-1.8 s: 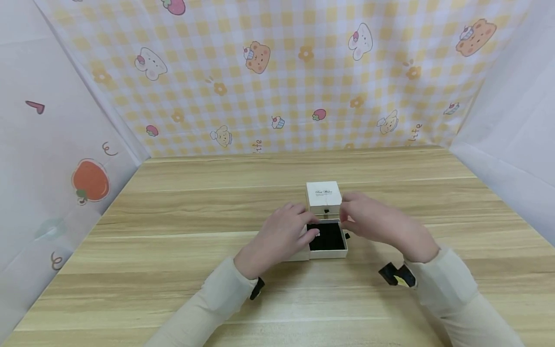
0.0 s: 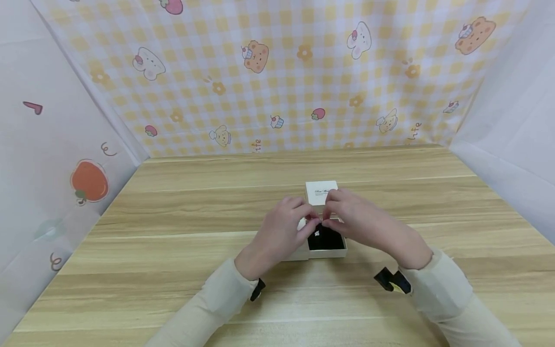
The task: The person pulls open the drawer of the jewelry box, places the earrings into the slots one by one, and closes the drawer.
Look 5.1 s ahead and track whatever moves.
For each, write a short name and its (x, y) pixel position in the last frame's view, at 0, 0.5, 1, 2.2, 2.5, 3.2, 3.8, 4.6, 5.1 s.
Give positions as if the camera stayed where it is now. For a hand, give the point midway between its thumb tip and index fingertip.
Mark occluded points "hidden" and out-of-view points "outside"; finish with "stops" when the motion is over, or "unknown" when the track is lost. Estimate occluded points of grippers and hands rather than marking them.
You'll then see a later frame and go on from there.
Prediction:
small silver stud earring: (321, 221) (320, 217) (319, 216) (320, 216) (323, 218) (330, 228) (332, 233) stops
left hand: (316, 223) (314, 218) (313, 218) (311, 220) (310, 226) (311, 236) stops
right hand: (324, 224) (322, 220) (321, 218) (323, 217) (325, 219) (331, 228) stops

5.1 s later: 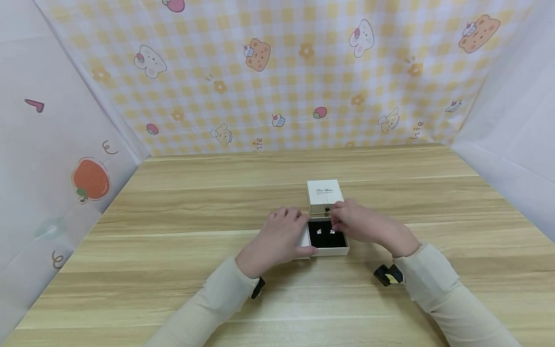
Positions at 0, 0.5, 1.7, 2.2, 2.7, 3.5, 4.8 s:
left hand: (311, 235) (311, 235) (312, 235) (311, 235) (309, 237) (288, 241) (288, 240)

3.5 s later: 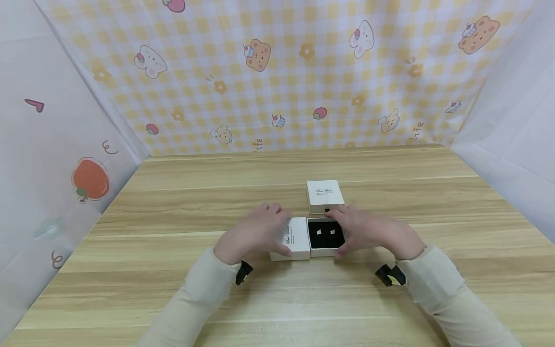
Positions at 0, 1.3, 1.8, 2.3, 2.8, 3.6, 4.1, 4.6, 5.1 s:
right hand: (328, 235) (327, 236) (326, 237) (324, 237) (319, 237) (311, 238) (306, 237) stops

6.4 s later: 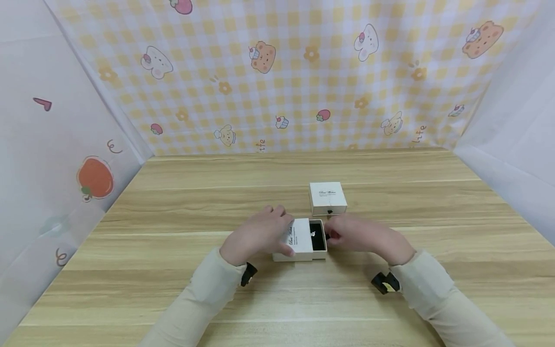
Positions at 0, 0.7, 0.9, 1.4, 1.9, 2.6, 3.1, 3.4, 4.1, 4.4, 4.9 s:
right hand: (329, 244) (330, 243) (330, 242) (329, 240) (328, 239) (324, 241) (317, 241) (310, 242) (308, 243) (309, 243) (313, 243)

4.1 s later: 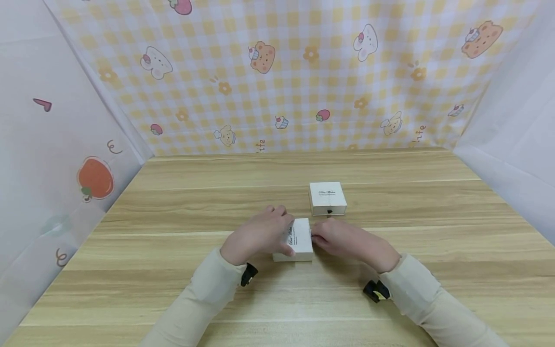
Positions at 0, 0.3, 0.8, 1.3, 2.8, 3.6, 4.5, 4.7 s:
right hand: (308, 243) (309, 243) (313, 243) (313, 231) (313, 241) stops

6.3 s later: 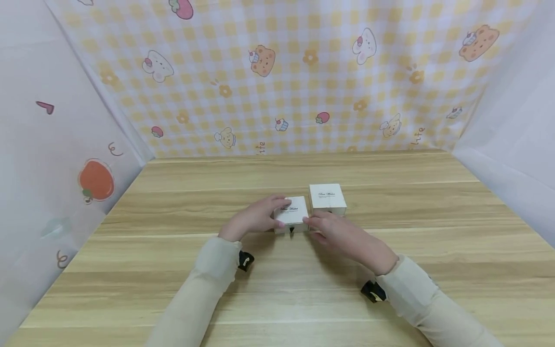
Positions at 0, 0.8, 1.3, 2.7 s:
white jewelry box with sliding drawer: (291, 213) (292, 206) (292, 203) (293, 201)
left hand: (285, 214) (286, 204) stops
right hand: (307, 229) (306, 221) stops

